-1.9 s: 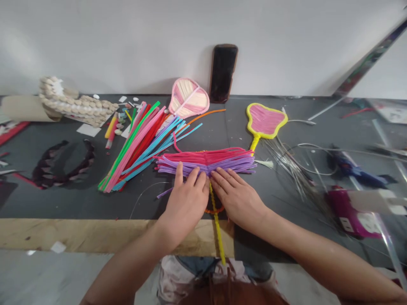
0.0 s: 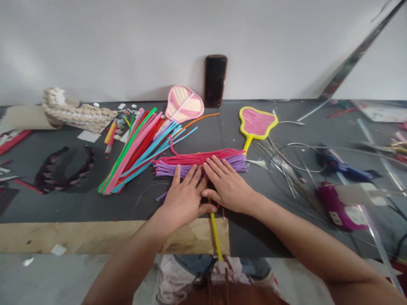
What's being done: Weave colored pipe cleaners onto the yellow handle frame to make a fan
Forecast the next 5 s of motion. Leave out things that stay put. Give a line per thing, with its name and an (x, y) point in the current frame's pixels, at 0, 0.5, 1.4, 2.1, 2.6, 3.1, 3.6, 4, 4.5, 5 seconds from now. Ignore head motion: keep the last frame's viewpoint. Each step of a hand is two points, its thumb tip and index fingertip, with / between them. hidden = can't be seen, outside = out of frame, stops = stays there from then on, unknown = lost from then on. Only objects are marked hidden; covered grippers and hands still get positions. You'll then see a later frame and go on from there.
unfinished red and purple fan with yellow handle: (204, 169) (203, 170) (206, 174) (206, 173) (206, 175) (205, 175) (205, 175) (209, 174) (206, 169) (133, 143)
left hand: (216, 206)/(210, 177) (215, 207)/(206, 174) (212, 190)/(198, 163) (203, 175)/(199, 158) (208, 180)/(200, 158) (225, 181)/(214, 157) (224, 183)/(214, 157) (209, 182)/(209, 165) (203, 170)/(203, 167) (127, 135)/(135, 130)
right hand: (203, 190)/(203, 165) (202, 196)/(205, 166) (204, 191)/(204, 165) (216, 176)/(206, 165) (222, 169)/(208, 162) (240, 154)/(229, 144) (240, 155)/(228, 144) (252, 151)/(240, 142) (274, 142)/(263, 132) (261, 144)/(255, 137)

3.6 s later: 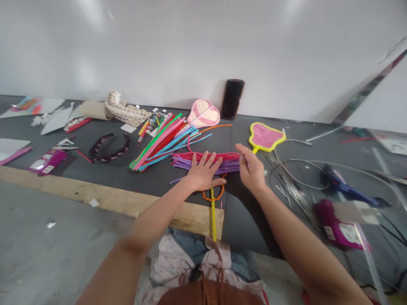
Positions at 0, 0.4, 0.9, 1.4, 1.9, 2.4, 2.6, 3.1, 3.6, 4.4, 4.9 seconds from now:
unfinished red and purple fan with yellow handle: (211, 168) (214, 168) (212, 163) (170, 127) (204, 163) (213, 165) (213, 166) (159, 111) (221, 170) (218, 172) (214, 176)
left hand: (226, 180)/(222, 158) (214, 177)/(216, 164) (210, 165)/(210, 164) (166, 123)/(170, 122) (193, 144)/(205, 146) unknown
right hand: (243, 156)/(234, 146) (252, 153)/(243, 145) (270, 147)/(262, 139) (261, 150)/(257, 143) (242, 156)/(227, 159) (231, 164)/(230, 173) (230, 165)/(232, 174) (252, 146)/(248, 147) (284, 140)/(282, 136) (221, 168)/(219, 158) (249, 150)/(249, 157)

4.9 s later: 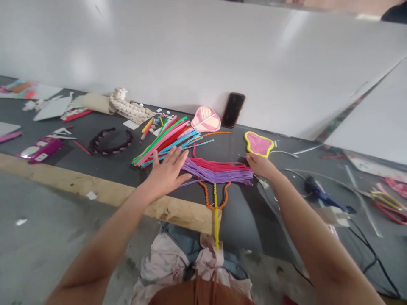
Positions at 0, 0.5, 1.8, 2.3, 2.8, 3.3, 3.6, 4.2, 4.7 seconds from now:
single purple pipe cleaner: hidden hidden (192, 144) (188, 131) (260, 105) (274, 182) (258, 180) (249, 191) (232, 181)
left hand: (190, 173)/(188, 153) (185, 191)/(192, 176) (173, 143)/(173, 145) (175, 145)/(177, 146) (168, 148)/(172, 137) (204, 179)/(206, 181) (206, 181)/(207, 181) (207, 177)/(205, 180) (204, 176)/(205, 178)
right hand: (247, 156)/(246, 162) (221, 182)/(215, 171) (203, 147)/(202, 147) (185, 135)/(189, 138) (254, 108)/(260, 107) (243, 183)/(242, 185) (230, 181)/(229, 184) (226, 182)/(225, 185) (213, 189)/(209, 188)

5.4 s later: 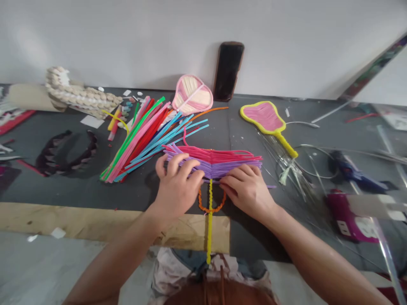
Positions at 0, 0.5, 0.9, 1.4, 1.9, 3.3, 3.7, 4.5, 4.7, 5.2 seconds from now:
single purple pipe cleaner: (218, 182) (214, 179) (212, 178) (211, 178) (212, 178) (211, 179) (212, 179) (212, 179) (212, 178) (210, 176)
left hand: (200, 176)/(200, 175) (206, 180)/(208, 178) (191, 170)/(197, 170) (180, 174)/(184, 175) (187, 173)/(188, 169) (177, 169)/(174, 173) (141, 187)/(140, 179) (141, 213)/(141, 216) (130, 212)/(133, 219) (78, 85)/(81, 75)
right hand: (221, 182)/(221, 184) (217, 177)/(222, 182) (216, 176)/(219, 181) (216, 176)/(219, 180) (215, 176)/(218, 179) (216, 176)/(218, 178) (216, 178)/(219, 180) (216, 178)/(218, 180) stops

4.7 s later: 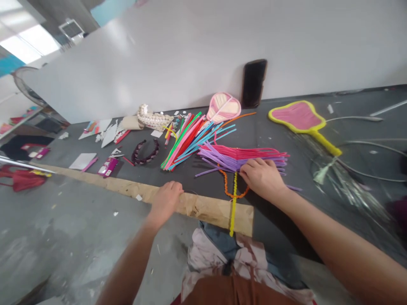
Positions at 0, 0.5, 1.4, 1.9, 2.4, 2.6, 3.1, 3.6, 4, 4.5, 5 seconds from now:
left hand: (177, 189)/(178, 194) (157, 111)/(158, 105) (222, 166)/(224, 169) (215, 164)/(220, 167) (218, 162)/(218, 164) (219, 163)/(220, 157) (214, 161)/(213, 161) (210, 164)/(210, 167) (223, 171)/(231, 167) (231, 172)/(239, 172) (232, 169)/(236, 169)

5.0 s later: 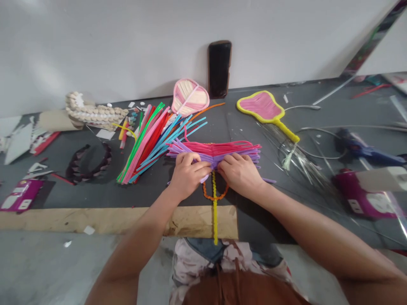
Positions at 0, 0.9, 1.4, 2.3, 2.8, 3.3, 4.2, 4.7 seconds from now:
single purple pipe cleaner: (214, 171) (219, 168) (217, 165) (213, 167) (214, 163) stops
right hand: (220, 167)/(222, 170) (264, 184)/(259, 173) (228, 164)/(227, 159) (227, 165)/(221, 166) (219, 163)/(223, 167) (220, 166)/(221, 170) (214, 162)/(218, 165) (215, 163)/(218, 164)

